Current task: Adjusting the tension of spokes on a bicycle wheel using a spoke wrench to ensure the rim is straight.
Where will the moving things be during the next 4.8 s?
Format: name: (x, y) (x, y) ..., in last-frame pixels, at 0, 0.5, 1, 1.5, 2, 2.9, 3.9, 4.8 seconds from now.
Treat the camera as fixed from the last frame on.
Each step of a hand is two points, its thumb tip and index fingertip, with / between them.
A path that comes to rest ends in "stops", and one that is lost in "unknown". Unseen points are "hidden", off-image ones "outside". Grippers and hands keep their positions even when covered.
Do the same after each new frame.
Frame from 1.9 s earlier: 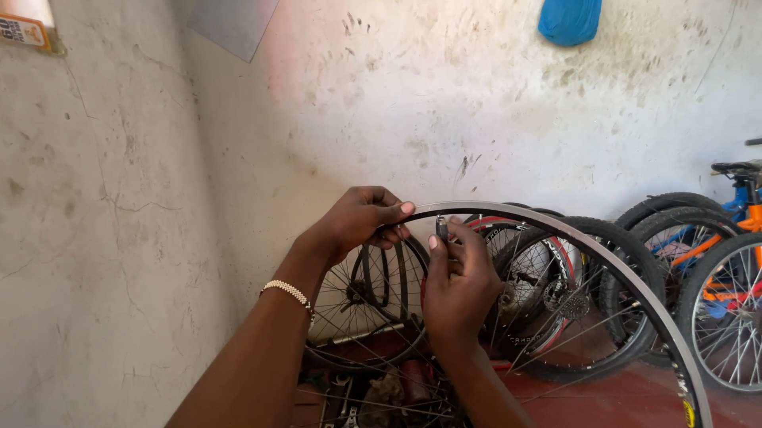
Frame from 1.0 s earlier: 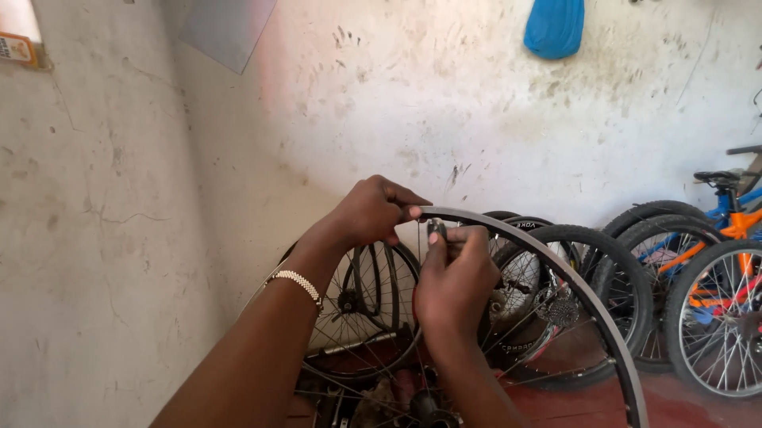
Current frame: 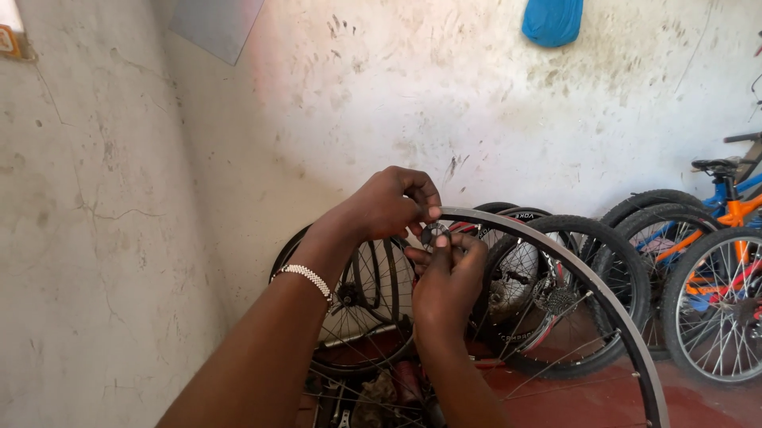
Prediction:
left hand: (431, 213)/(434, 210) (425, 211)/(435, 207) (428, 210)/(436, 208) (426, 218)/(434, 219) (431, 220)/(436, 216) (437, 234)/(435, 217) (422, 217)/(427, 211) (403, 255)/(401, 231)
right hand: (447, 241)/(449, 238) (449, 246)/(451, 239) (451, 239)/(448, 239) (427, 241)/(433, 240) (431, 238)/(432, 249) (430, 254)/(447, 239) (436, 257)/(463, 234) (446, 231)/(450, 220)

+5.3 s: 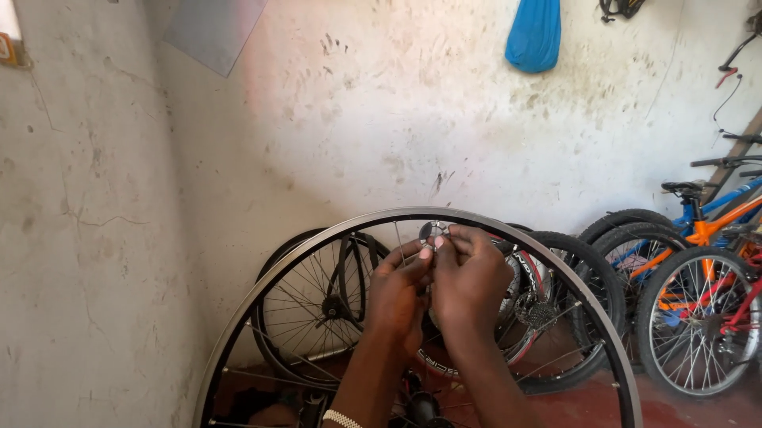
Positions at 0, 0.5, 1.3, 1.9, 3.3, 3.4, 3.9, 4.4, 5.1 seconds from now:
left hand: (425, 254)/(433, 243) (423, 249)/(433, 245) (433, 254)/(426, 248) (420, 251)/(442, 254) (426, 245)/(440, 255) (427, 240)/(443, 254) (420, 242)/(452, 254) (430, 246)/(425, 255) (446, 251)/(446, 266)
right hand: (443, 247)/(450, 233) (438, 222)/(428, 205) (422, 229)/(426, 219) (440, 247)/(428, 214) (440, 222)/(435, 212) (443, 238)/(434, 208) (434, 218)/(434, 221) (453, 241)/(439, 216) (450, 238)/(443, 216)

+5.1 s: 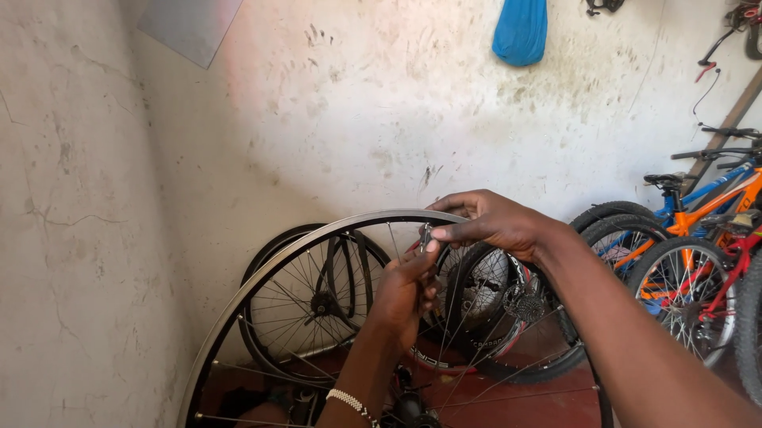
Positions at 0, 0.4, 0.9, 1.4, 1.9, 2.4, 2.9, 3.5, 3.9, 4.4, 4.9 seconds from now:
left hand: (431, 247)/(432, 263) (414, 245)/(413, 252) (411, 240)/(426, 250) (410, 234)/(440, 253) (417, 250)/(417, 251) (420, 249)/(424, 248) (423, 255)/(432, 246) (423, 256)/(433, 252) (425, 253)/(441, 255) (428, 257)/(432, 254) (421, 252)/(442, 257)
right hand: (434, 234)/(428, 213) (433, 236)/(432, 219) (437, 239)/(432, 220) (431, 247)/(428, 225) (434, 240)/(433, 223) (439, 243)/(437, 223) (434, 242)/(436, 225) (425, 234)/(435, 231) (451, 242)/(446, 223) (432, 235)/(439, 231) (442, 244)/(438, 219)

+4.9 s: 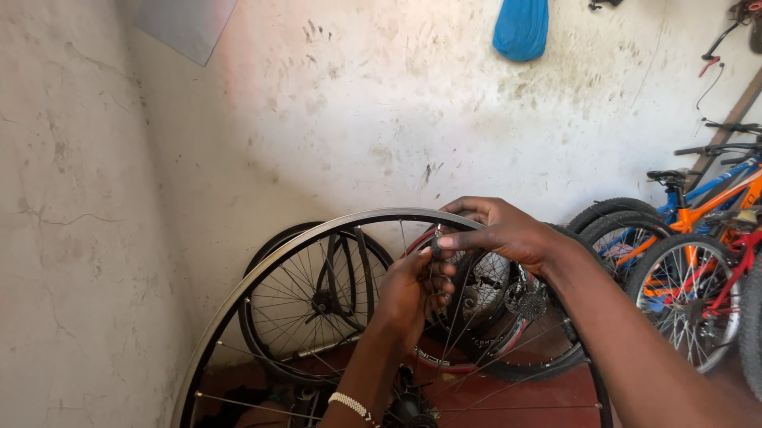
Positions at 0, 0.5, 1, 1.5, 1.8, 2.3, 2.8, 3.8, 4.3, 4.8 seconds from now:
tireless bicycle wheel with silver and black rim: (405, 410) (409, 409) (405, 411) (403, 412) (407, 410) (412, 407) (426, 399) (434, 409) (426, 410) (425, 408)
round metal spoke wrench: (439, 245) (442, 241) (442, 239) (435, 240) (438, 239) (442, 236) (433, 242) (414, 254) (412, 259) (409, 250)
left hand: (425, 250)/(446, 255) (440, 255)/(439, 248) (443, 251)/(437, 249) (423, 248)/(430, 246) (427, 242)/(440, 247) (431, 241)/(442, 249) (400, 196)/(404, 200) (410, 212)/(414, 211) (436, 336)/(411, 302) (449, 351)/(408, 309)
right hand: (447, 243)/(443, 217) (448, 241)/(445, 220) (450, 243)/(445, 221) (451, 241)/(449, 223) (446, 240)/(448, 215) (453, 223)/(458, 237) (456, 224)/(464, 235) (427, 248)/(414, 252) (420, 254)/(409, 251) (420, 244)/(406, 247)

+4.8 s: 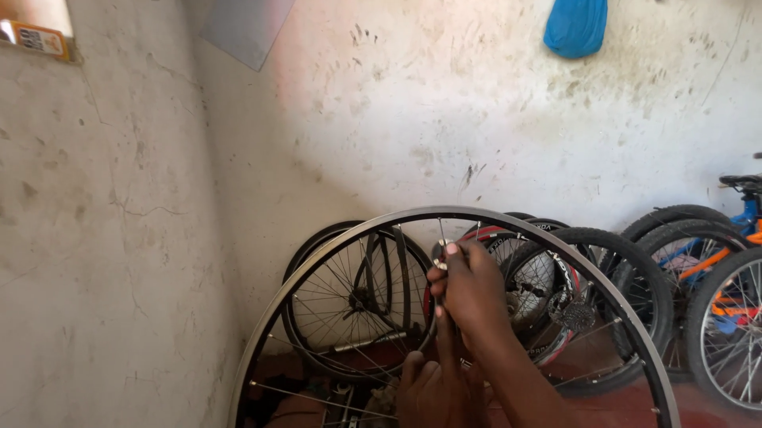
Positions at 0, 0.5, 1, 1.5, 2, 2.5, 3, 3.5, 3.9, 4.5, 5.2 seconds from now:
round metal spoke wrench: (442, 253) (440, 244) (439, 240) (436, 246) (442, 248) (442, 249) (443, 243) stops
left hand: (480, 359)/(438, 312) (473, 369)/(453, 336) (463, 371)/(452, 324) (453, 341)/(439, 313) (470, 370)/(442, 331) (474, 358)/(444, 330) (473, 369)/(448, 327) (476, 367)/(450, 329) (471, 362)/(450, 329) (472, 369)/(448, 324) (476, 368)/(449, 330)
right hand: (453, 248)/(439, 251) (446, 246)/(438, 245) (447, 239)/(434, 244) (444, 247)/(432, 248) (449, 248)/(442, 246) (449, 249)/(445, 241) (454, 245)/(442, 242) (444, 241)/(456, 237) (432, 246)/(434, 261) (434, 254)/(454, 252) (441, 247)/(450, 270)

